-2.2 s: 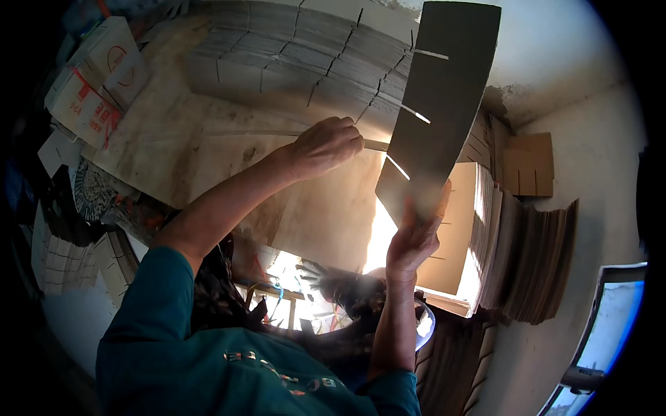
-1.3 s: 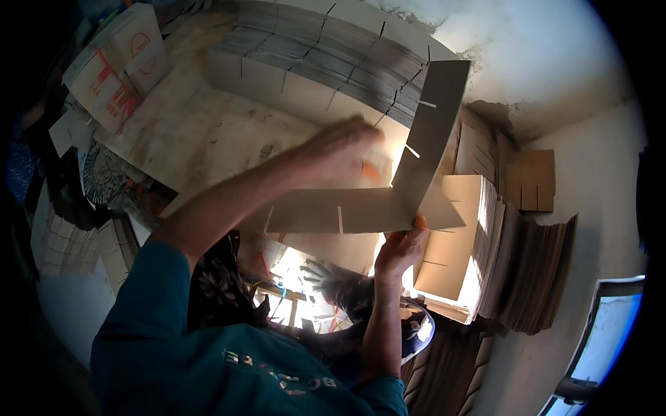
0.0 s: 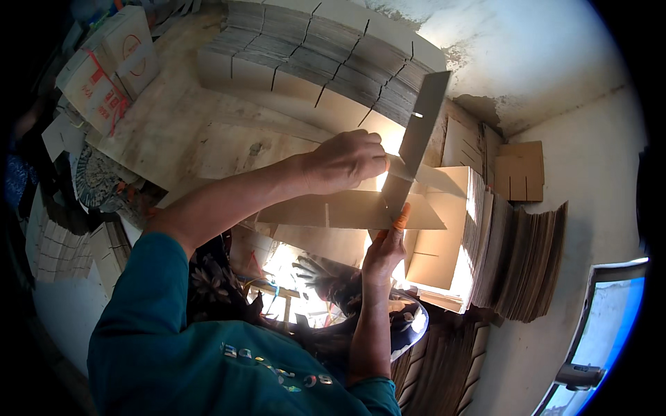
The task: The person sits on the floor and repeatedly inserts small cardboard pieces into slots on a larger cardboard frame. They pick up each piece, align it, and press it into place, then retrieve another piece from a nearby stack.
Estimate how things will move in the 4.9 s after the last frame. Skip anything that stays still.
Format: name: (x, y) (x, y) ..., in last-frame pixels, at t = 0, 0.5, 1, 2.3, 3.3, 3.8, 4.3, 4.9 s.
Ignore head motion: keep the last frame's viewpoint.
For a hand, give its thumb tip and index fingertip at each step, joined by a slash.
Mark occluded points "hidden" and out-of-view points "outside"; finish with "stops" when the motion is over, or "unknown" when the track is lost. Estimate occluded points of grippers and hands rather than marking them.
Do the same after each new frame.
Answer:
short slotted cardboard strip: (413, 154) (399, 141) (391, 144) (371, 186) (361, 194) (354, 208) (356, 207) hidden
long slotted cardboard strip: (312, 211) (308, 215) (306, 212) (298, 230) (268, 209) (262, 226) (275, 228) (262, 213)
long slotted cardboard strip: (312, 166) (316, 180) (314, 178) (297, 199) (274, 172) (253, 179) (271, 171) (256, 164)
long slotted cardboard strip: hidden hidden (300, 94) (288, 124) (280, 129) (254, 140) (272, 137) (248, 131)
short slotted cardboard strip: hidden hidden hidden hidden (441, 225) (450, 221) (526, 191) (351, 173)
left hand: (372, 173)/(374, 170) (344, 107)/(350, 87) (346, 104)/(350, 101) (345, 136)/(349, 136) (285, 160)/(284, 155) (288, 179)/(293, 163) (295, 209)/(289, 193) (281, 215)/(279, 212)
right hand: (387, 224)/(409, 204) (376, 225)/(400, 206) (373, 223)/(391, 204) (371, 250)/(382, 229) (446, 228)/(463, 225) (449, 231)/(461, 236) (515, 240)/(531, 232) (383, 221)/(402, 175)

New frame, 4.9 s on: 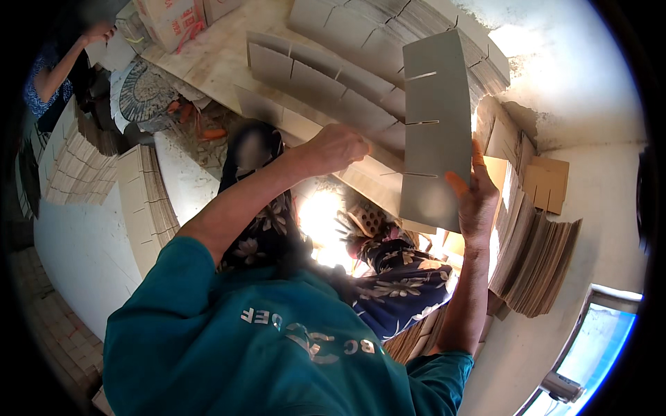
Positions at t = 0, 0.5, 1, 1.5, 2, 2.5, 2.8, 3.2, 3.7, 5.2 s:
short slotted cardboard strip: hidden hidden hidden hidden (427, 131) (432, 144) (433, 140) (433, 161) (439, 166) (432, 122)
long slotted cardboard strip: (338, 151) (340, 152) (341, 148) (339, 147) (340, 145) (331, 138) (325, 134) (343, 152) (361, 156) (332, 149)
long slotted cardboard strip: (343, 104) (340, 108) (340, 109) (338, 109) (337, 103) (341, 105) (343, 107) (354, 113) (369, 121) (330, 98)
long slotted cardboard strip: (343, 73) (335, 67) (340, 71) (338, 69) (342, 67) (346, 73) (350, 76) (364, 82) (382, 91) (328, 64)
short slotted cardboard strip: (437, 130) (423, 131) (420, 130) (414, 132) (400, 130) (397, 132) (397, 133) (394, 141) (398, 144) hidden
short slotted cardboard strip: hidden hidden hidden hidden hidden hidden (483, 206) (487, 206) (500, 207) (375, 101)
left hand: (356, 156)/(355, 153) (365, 100)/(365, 96) (354, 102)/(355, 102) (354, 101)/(356, 101) (368, 111)/(372, 105) (364, 151)/(366, 152) (362, 151)/(365, 150) (361, 160)/(374, 143) (345, 142)/(358, 120) (337, 133)/(336, 133)
right hand: (453, 177)/(475, 142) (440, 174)/(452, 144) (436, 168)/(450, 135) (427, 163)/(433, 131) (408, 165)/(418, 123) (407, 175)/(419, 128) (396, 172)/(412, 125) (454, 187)/(472, 176) (489, 236)/(497, 242) (391, 143)/(412, 105)

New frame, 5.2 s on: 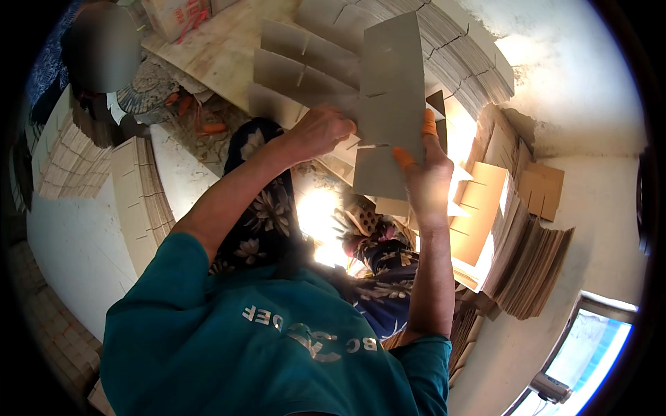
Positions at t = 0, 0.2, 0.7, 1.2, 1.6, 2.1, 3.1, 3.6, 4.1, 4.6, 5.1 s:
short slotted cardboard strip: (439, 130) (438, 133) (439, 134) (436, 154) (437, 154) (444, 165) (444, 171) (445, 136) (441, 154) stops
long slotted cardboard strip: (338, 151) (338, 150) (339, 148) (339, 150) (338, 141) (362, 153) (369, 156) (330, 135) (346, 166) (349, 160) (342, 162)
long slotted cardboard strip: (338, 99) (340, 99) (341, 98) (345, 99) (351, 98) (374, 117) (379, 124) (330, 97) (347, 105) (365, 114) (364, 112)
long slotted cardboard strip: (338, 64) (340, 64) (341, 62) (346, 64) (352, 63) (383, 87) (392, 92) (328, 59) (305, 47) (364, 72) (360, 71)
short slotted cardboard strip: hidden hidden hidden (402, 123) (403, 127) (408, 134) (409, 146) (404, 167) (396, 194) (402, 133) (399, 134)
short slotted cardboard strip: (391, 109) (384, 104) (385, 102) (367, 101) (369, 104) (371, 109) (373, 119) (361, 184) (356, 174) (351, 110) (352, 107)
short slotted cardboard strip: hidden hidden hidden (475, 212) (475, 212) (475, 212) (534, 199) (373, 76) (350, 68) (327, 79) (323, 78)
left hand: (343, 135)/(343, 135) (344, 135)/(348, 131) (348, 135)/(349, 131) (350, 134)/(351, 130) (349, 133)/(353, 129) (346, 139)/(356, 129) (294, 116)/(303, 91) (297, 107)/(302, 92) (302, 107)/(306, 95) stops
right hand: (400, 150)/(423, 113) (392, 147)/(420, 109) (391, 144)/(416, 106) (375, 145)/(383, 111) (376, 144)/(393, 108) (364, 154)/(369, 133) (506, 230)/(510, 235) (398, 127)/(426, 88) (371, 105)/(385, 68) (340, 107)/(341, 80) (329, 117)/(333, 84)

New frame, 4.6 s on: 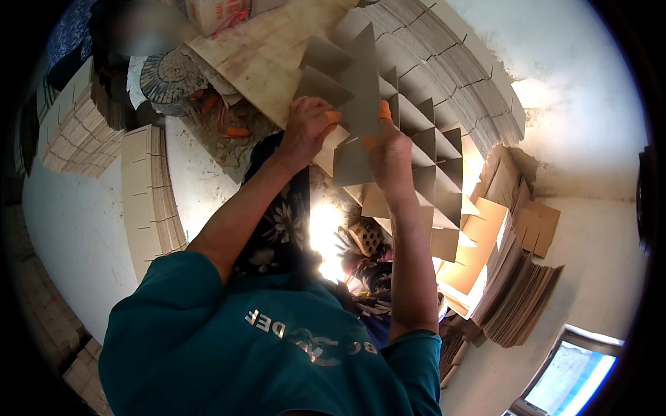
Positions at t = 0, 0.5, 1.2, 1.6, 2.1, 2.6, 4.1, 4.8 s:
long slotted cardboard strip: (369, 185) (362, 185) (379, 168) (387, 131) (455, 268) (414, 380) hidden hidden
long slotted cardboard strip: (390, 144) (390, 141) (394, 142) (387, 131) (455, 268) (414, 380) hidden hidden
long slotted cardboard strip: (395, 104) (392, 102) (402, 110) (387, 131) (455, 268) (414, 380) hidden hidden
short slotted cardboard strip: (359, 104) (356, 103) (344, 111) hidden hidden hidden hidden hidden
short slotted cardboard strip: hidden hidden (477, 246) (477, 246) (477, 246) (477, 246) (512, 246) (517, 171)
long slotted cardboard strip: hidden hidden hidden hidden hidden hidden (422, 94) (415, 116)
left hand: (332, 127)/(340, 115) (332, 126)/(341, 115) (338, 138)/(365, 107) (365, 115)/(378, 108) (426, 219)/(448, 217) (400, 230)/(429, 223) (435, 119)/(451, 103) (441, 144)/(447, 145)
right hand: (370, 135)/(375, 110) (358, 142)/(367, 112) (436, 139)/(466, 137) (384, 169)/(403, 154) (429, 242)/(459, 219) (395, 398)/(407, 397) (498, 290)/(495, 288) (486, 221)/(506, 216)

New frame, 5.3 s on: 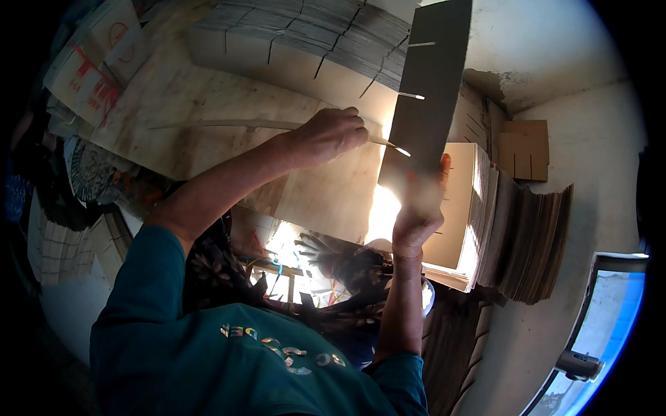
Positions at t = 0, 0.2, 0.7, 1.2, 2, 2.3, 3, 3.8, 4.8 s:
short slotted cardboard strip: (427, 102) (408, 110) (412, 100) (414, 92) (396, 125) (415, 123) (401, 110) (395, 135) (370, 171)
long slotted cardboard strip: (281, 125) (298, 144) (309, 172) (309, 171) (304, 181) (307, 186) (308, 194) (306, 199) (278, 196)
long slotted cardboard strip: hidden hidden hidden (288, 62) (300, 103) (315, 140) (314, 151) (313, 158) (285, 167)
long slotted cardboard strip: hidden hidden hidden hidden hidden hidden (291, 59) (306, 83) (281, 128)
left hand: (349, 144)/(355, 139) (358, 168)/(364, 163) (341, 95)/(346, 71) (342, 74)/(346, 70) (361, 123)/(368, 119) (368, 129)/(369, 110) (341, 72)/(348, 65) (359, 90)/(366, 87) (331, 123)/(334, 113)
right hand: (414, 176)/(449, 160) (399, 173)/(422, 156) (391, 181)/(408, 170) (389, 176)/(405, 165) (385, 193)/(398, 179) (385, 206)/(400, 192) (374, 204)/(387, 188) (374, 214)/(391, 198) (383, 236)/(397, 203)

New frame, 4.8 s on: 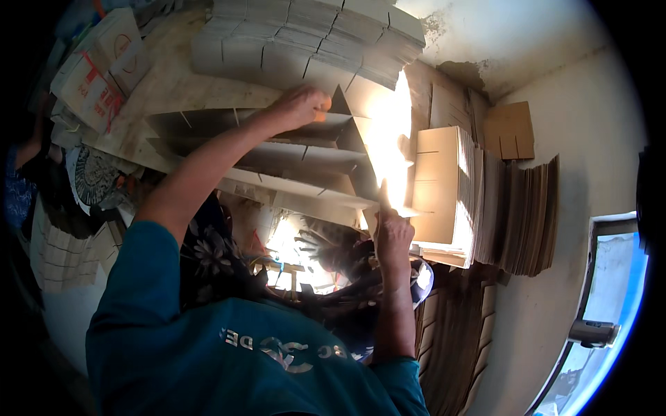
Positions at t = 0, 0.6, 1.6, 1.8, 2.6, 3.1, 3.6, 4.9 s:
short slotted cardboard strip: (359, 156) (364, 165) hidden hidden hidden (352, 131) (351, 123) (371, 157)
long slotted cardboard strip: (276, 185) (275, 181) (274, 193) (274, 194) (272, 193) (271, 184) (265, 175) (286, 179)
long slotted cardboard strip: (281, 158) (281, 155) (264, 151) (263, 153) (267, 154) (267, 150) (260, 134) (282, 142)
long slotted cardboard strip: (276, 123) (284, 125) (255, 121) (253, 121) (251, 111) (252, 111) (254, 100) (279, 107)
short slotted cardboard strip: (437, 185) (436, 182) (348, 136) (340, 140) (329, 145) (320, 148) (325, 142) (321, 150)
short slotted cardboard strip: hidden hidden (438, 183) (438, 183) (438, 183) (438, 183) (438, 183) (455, 177)
left hand: (321, 116)/(323, 108) (252, 147)/(255, 127) (283, 189)/(284, 183) (284, 190)/(284, 183) (270, 107)/(272, 105) (272, 106)/(275, 103) (297, 179)/(295, 175) (250, 168)/(252, 145)
right hand: (377, 218)/(387, 184) (441, 215)/(459, 206) (387, 195)/(397, 160) (377, 189)/(380, 156) (366, 192)/(366, 158) (346, 186)/(340, 153) (347, 167)/(340, 140) (469, 207)/(468, 208)

